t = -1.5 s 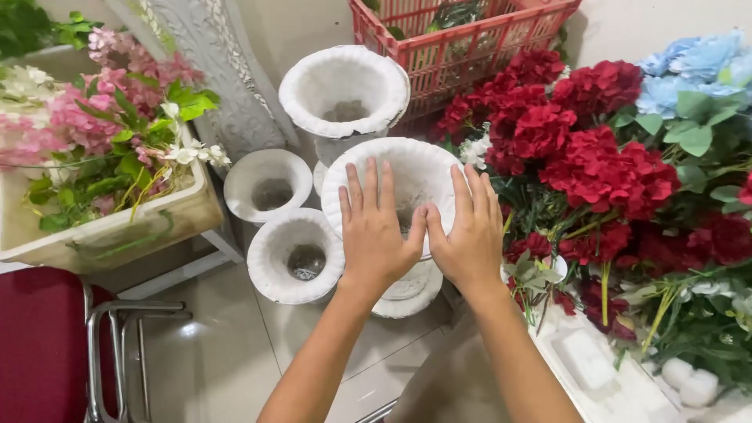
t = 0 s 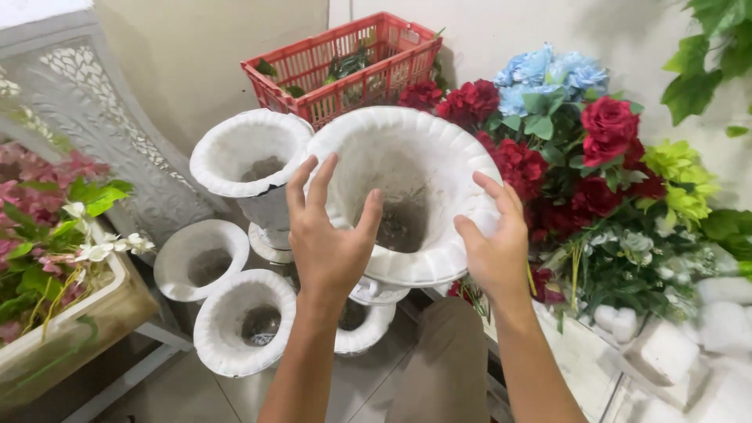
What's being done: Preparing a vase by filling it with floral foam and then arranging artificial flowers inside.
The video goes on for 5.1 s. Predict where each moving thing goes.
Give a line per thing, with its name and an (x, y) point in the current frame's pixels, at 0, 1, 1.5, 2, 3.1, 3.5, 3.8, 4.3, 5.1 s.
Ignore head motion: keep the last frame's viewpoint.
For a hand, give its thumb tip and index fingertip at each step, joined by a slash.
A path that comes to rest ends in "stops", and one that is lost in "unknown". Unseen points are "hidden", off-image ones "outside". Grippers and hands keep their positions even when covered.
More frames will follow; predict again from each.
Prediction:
white urn vase with fluted rim: (399, 202) outside (730, 365) (720, 355) (706, 354) (707, 361) (710, 354) (712, 347) (714, 344)
left hand: (378, 194)/(335, 157) outside/(727, 286) (716, 340)/(701, 298) (714, 336)/(685, 287) (722, 349)/(703, 326) (725, 361)/(701, 336) outside outside outside
right hand: (458, 220)/(477, 173) outside outside outside outside outside outside outside (692, 398)/(718, 401)

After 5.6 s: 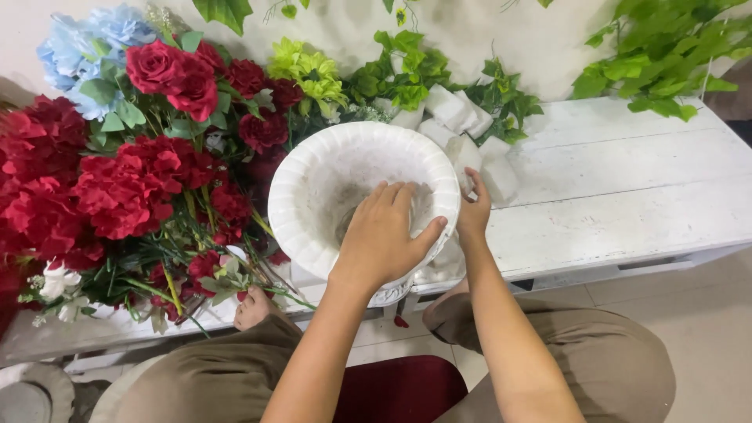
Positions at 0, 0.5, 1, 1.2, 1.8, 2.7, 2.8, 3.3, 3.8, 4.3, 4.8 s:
stained white foam block: (464, 159) (409, 138) (360, 178) (348, 165) (341, 195) (360, 213) (360, 213) (360, 213) (360, 213) (360, 213) (364, 207)
small white foam block: hidden hidden hidden hidden hidden hidden hidden (245, 281) (257, 281) (168, 256) (287, 201)
left hand: (442, 220)/(412, 186) (419, 226)/(385, 142) (366, 199)/(307, 159) (344, 208)/(310, 156) (334, 225)/(320, 191) (238, 268)/(161, 221) (235, 271)/(169, 230) (256, 286)/(210, 260) (242, 273)/(208, 259) (184, 243)/(162, 210) (309, 224)/(264, 155)
right hand: (450, 184)/(470, 169) (411, 194)/(428, 146) (392, 239)/(380, 196) (380, 234)/(368, 195) (350, 231)/(358, 204) (232, 280)/(181, 261) (238, 285)/(193, 264) (288, 282)/(283, 262) (271, 307)/(283, 270) (188, 295)/(178, 221) (306, 239)/(295, 159)

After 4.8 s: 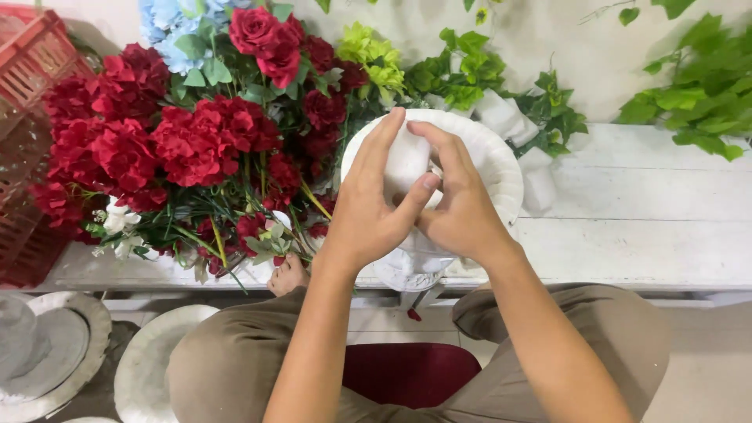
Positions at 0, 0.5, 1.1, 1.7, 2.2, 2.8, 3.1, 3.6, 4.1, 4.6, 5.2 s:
white urn vase with fluted rim: (429, 197) (429, 197) (429, 197) (429, 197) (429, 197) (429, 197) (429, 197) (410, 186) (392, 176) stops
stained white foam block: (428, 189) (434, 184) (425, 183) (414, 178) (401, 183) (384, 189) stops
small white foam block: (405, 159) (491, 167) (460, 181) (431, 195) (427, 195) stops
left hand: (434, 179)/(400, 112) (452, 191)/(446, 152) (431, 212)/(430, 163) (434, 215)/(432, 176) (481, 187)/(484, 143) (507, 259)/(521, 233) (486, 254)/(512, 221) (483, 243)/(502, 218) (456, 236)/(476, 206) (469, 246)/(479, 215) (473, 240)/(475, 208)
right hand: (405, 200)/(414, 123) (493, 194)/(500, 139) (478, 210)/(463, 165) (464, 210)/(438, 176) (517, 160)/(514, 149) (523, 225)/(521, 212) (547, 187)/(516, 174) (486, 178)/(488, 161) (469, 173)/(478, 160) (509, 176)/(508, 169) (459, 225)/(464, 202)

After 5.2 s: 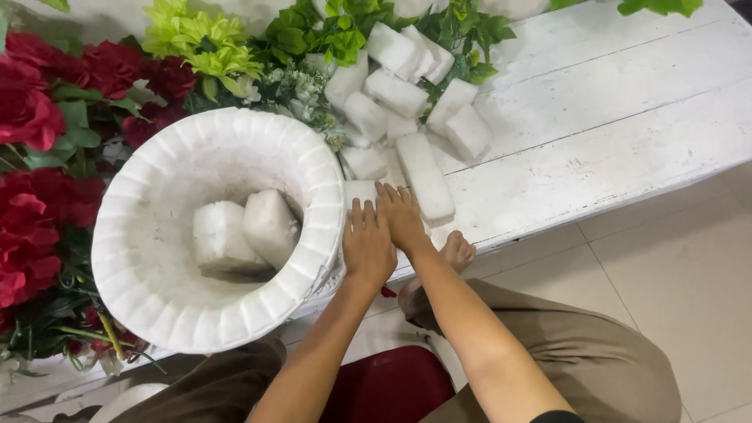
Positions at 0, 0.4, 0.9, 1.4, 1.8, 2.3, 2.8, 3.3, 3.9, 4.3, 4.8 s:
small white foam block: (271, 227) (271, 227) (271, 227) (256, 218) (244, 211) (248, 211) (252, 212) (256, 212) (316, 204) stops
wide white foam block: (362, 196) (373, 190) (410, 129) (263, 197) (265, 211) (265, 211) (275, 220) (269, 210) (345, 187) (357, 184) (326, 212)
left hand: (388, 240)/(378, 202) (400, 226)/(386, 180) (463, 235)/(439, 155) (310, 331)/(204, 199) (234, 271)/(203, 204) (243, 262)/(256, 192) (248, 265)/(258, 229) (246, 280)/(220, 213) (300, 265)/(284, 196) (293, 268)/(281, 195) (298, 282)/(282, 194)
right hand: (378, 215)/(377, 185) (385, 211)/(394, 173) (408, 183)/(461, 103) (270, 266)/(225, 140) (267, 259)/(238, 170) (257, 249)/(216, 176) (219, 254)/(293, 170) (224, 252)/(288, 178) (317, 220)/(375, 167) (340, 237)/(392, 183) (295, 288)/(319, 184)

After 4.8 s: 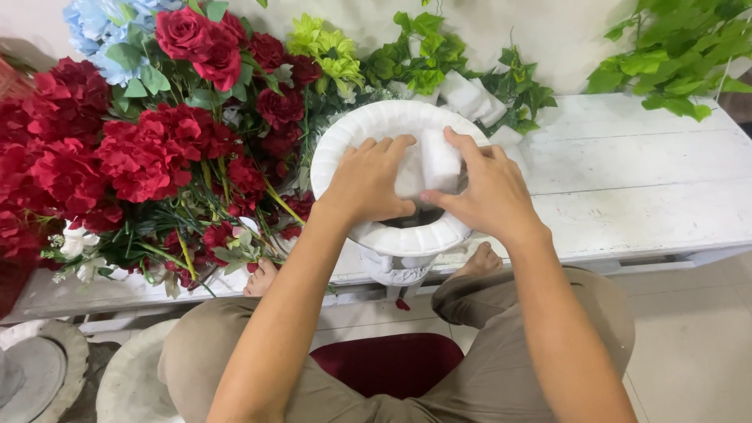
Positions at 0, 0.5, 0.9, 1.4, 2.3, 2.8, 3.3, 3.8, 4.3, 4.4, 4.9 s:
wide white foam block: (441, 161) (439, 165) (436, 169) (432, 172) (429, 176) (432, 178) (430, 176) (465, 140) (450, 134) (435, 141) (450, 127)
left hand: (409, 206)/(414, 142) (403, 219)/(394, 145) (406, 214)/(401, 149) (403, 201)/(398, 156) (403, 211)/(394, 160) (396, 211)/(397, 167) (403, 207)/(404, 156) (415, 208)/(411, 147) (414, 210)/(419, 145) (413, 211)/(417, 149) (420, 195)/(407, 125)
right hand: (420, 199)/(450, 136) (423, 193)/(433, 140) (424, 199)/(432, 159) (425, 203)/(431, 167) (421, 210)/(422, 161) (430, 210)/(424, 156) (422, 210)/(424, 153) (476, 121)/(500, 115) (455, 125)/(467, 99) (440, 135)/(439, 111) (484, 107)/(478, 102)

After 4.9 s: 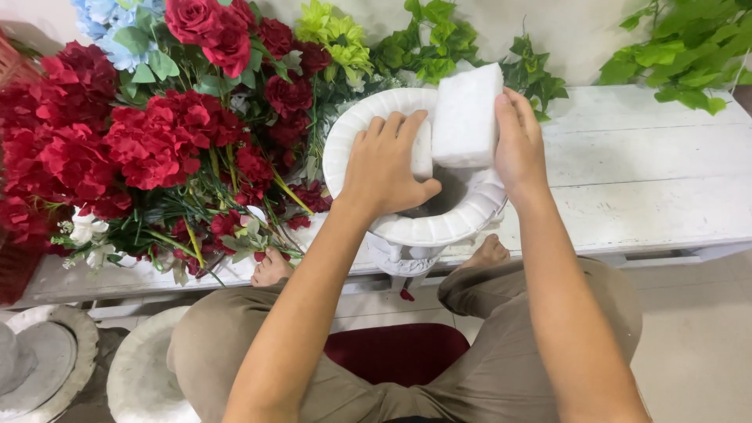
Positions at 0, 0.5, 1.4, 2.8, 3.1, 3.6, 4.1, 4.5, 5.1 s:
small white foam block: (421, 150) (421, 156) (421, 164) stops
wide white foam block: (466, 116) (454, 140) (447, 164) (443, 166) (445, 165) (449, 163) (446, 161) (448, 158) (440, 152)
left hand: (434, 185)/(423, 113) (431, 191)/(423, 119) (419, 196)/(418, 136) (419, 195)/(422, 126) (396, 195)/(406, 129) (427, 204)/(417, 132) (419, 139)/(395, 120) (411, 132)/(394, 139) (411, 130)/(391, 146)
right hand: (504, 95)/(496, 91) (463, 128)/(466, 99) (442, 173)/(448, 139) (416, 203)/(430, 137) (417, 201)/(426, 140) (421, 200)/(434, 139) (431, 212)/(435, 128) (436, 218)/(448, 111) (397, 196)/(453, 125)

